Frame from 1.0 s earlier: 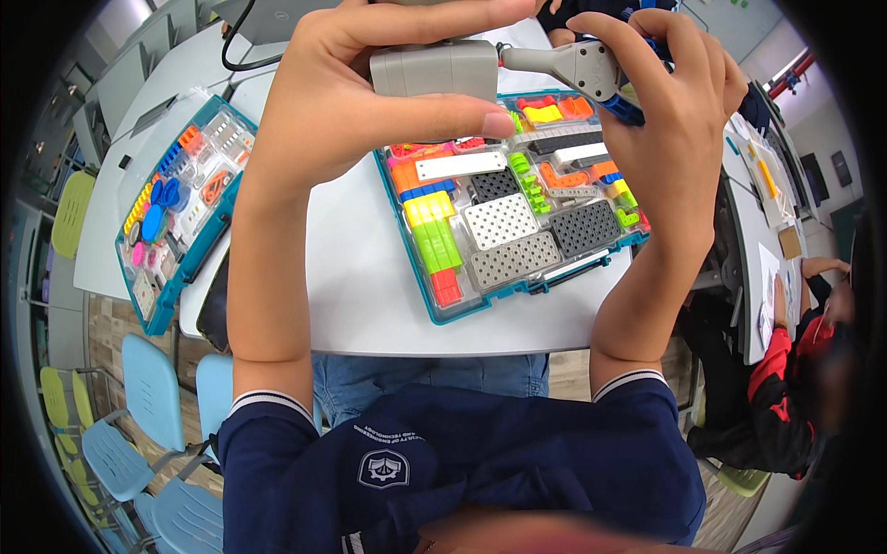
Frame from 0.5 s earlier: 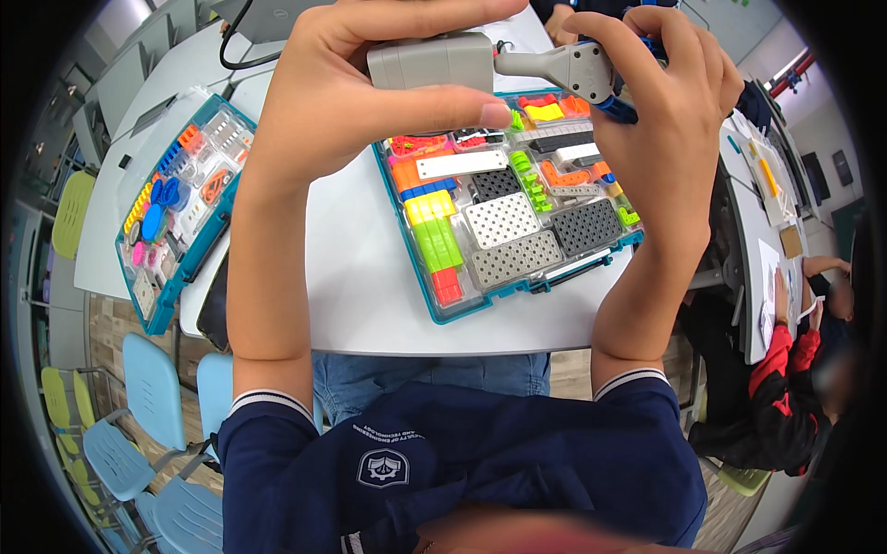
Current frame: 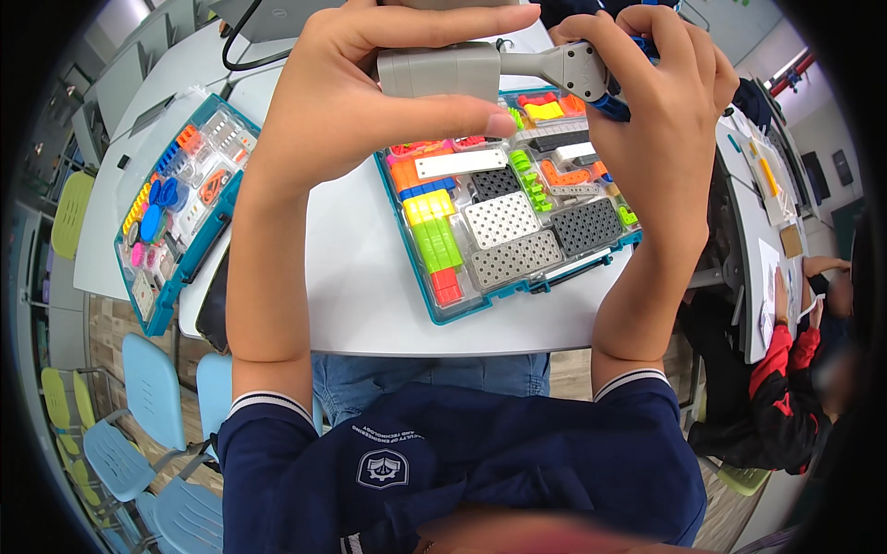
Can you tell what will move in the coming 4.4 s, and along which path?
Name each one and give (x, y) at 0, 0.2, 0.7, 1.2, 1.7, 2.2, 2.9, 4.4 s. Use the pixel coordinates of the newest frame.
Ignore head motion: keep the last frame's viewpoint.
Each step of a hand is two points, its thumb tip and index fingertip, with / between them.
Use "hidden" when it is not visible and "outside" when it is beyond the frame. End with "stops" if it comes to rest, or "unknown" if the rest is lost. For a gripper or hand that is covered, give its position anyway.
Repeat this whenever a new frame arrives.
gray motor module with black cable: (438, 71) (440, 79) (445, 92) (292, 45) (326, 107) (342, 119) (325, 122) (325, 122)
gray and blue rivet pliers: (577, 69) (575, 85) (570, 114) (638, 80) (609, 91) (605, 95) (584, 96) (605, 108)
left hand: (479, 127)/(512, 26) (454, 133)/(502, 33) (447, 142)/(500, 65) (292, 21)/(285, 10) (332, 90)/(327, 94) (348, 103)/(335, 92) (340, 14)/(328, 9) (415, 126)/(411, 120)
right hand: (612, 79)/(590, 38) (567, 88)/(568, 50) (547, 128)/(553, 97) (606, 93)/(619, 63) (580, 101)/(599, 80) (574, 105)/(595, 81) (566, 115)/(579, 87) (576, 137)/(593, 98)

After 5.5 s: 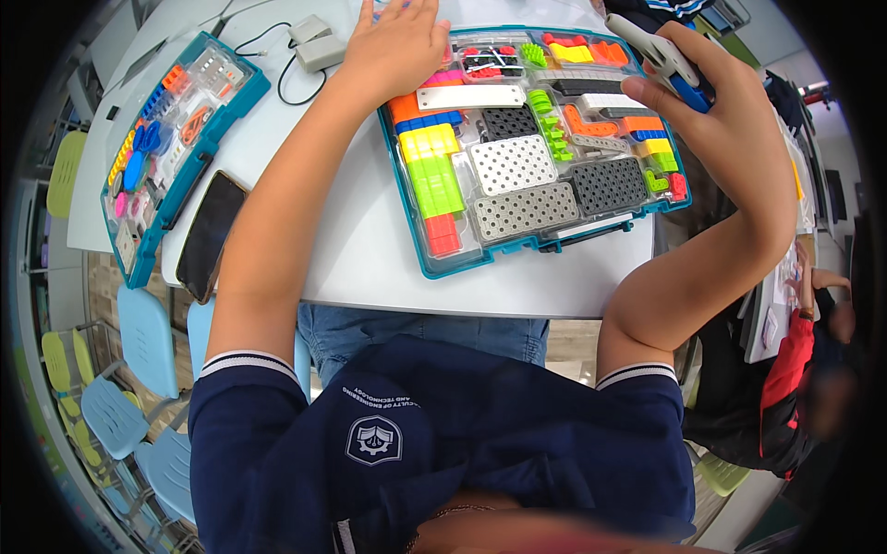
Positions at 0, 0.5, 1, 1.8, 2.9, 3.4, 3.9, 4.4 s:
gray and blue rivet pliers: (665, 60) (674, 58) (689, 62) (677, 61) (664, 62) (562, 19) (622, 3) (768, 240)
small clear box of red-orange rivets: (438, 60) (428, 50) (399, 16) (389, 6) (389, 6) (389, 6) hidden hidden
small clear box of red, black and white parts: (491, 61) (491, 61) (491, 61) (491, 61) (478, 72) (505, 38) outside (388, 1)
left hand: (436, 34)/(419, 2) (430, 11)/outside (390, 26)/(385, 2) (504, 89)/(519, 50) (490, 83)/(509, 58) (479, 15)/(497, 19) outside (400, 6)/outside
right hand: (633, 90)/(654, 55) (640, 83)/(664, 59) (648, 84)/(672, 60) (641, 87)/(663, 53) (633, 85)/(666, 71) (524, 51)/(533, 9) (569, 25)/outside (732, 242)/(710, 199)

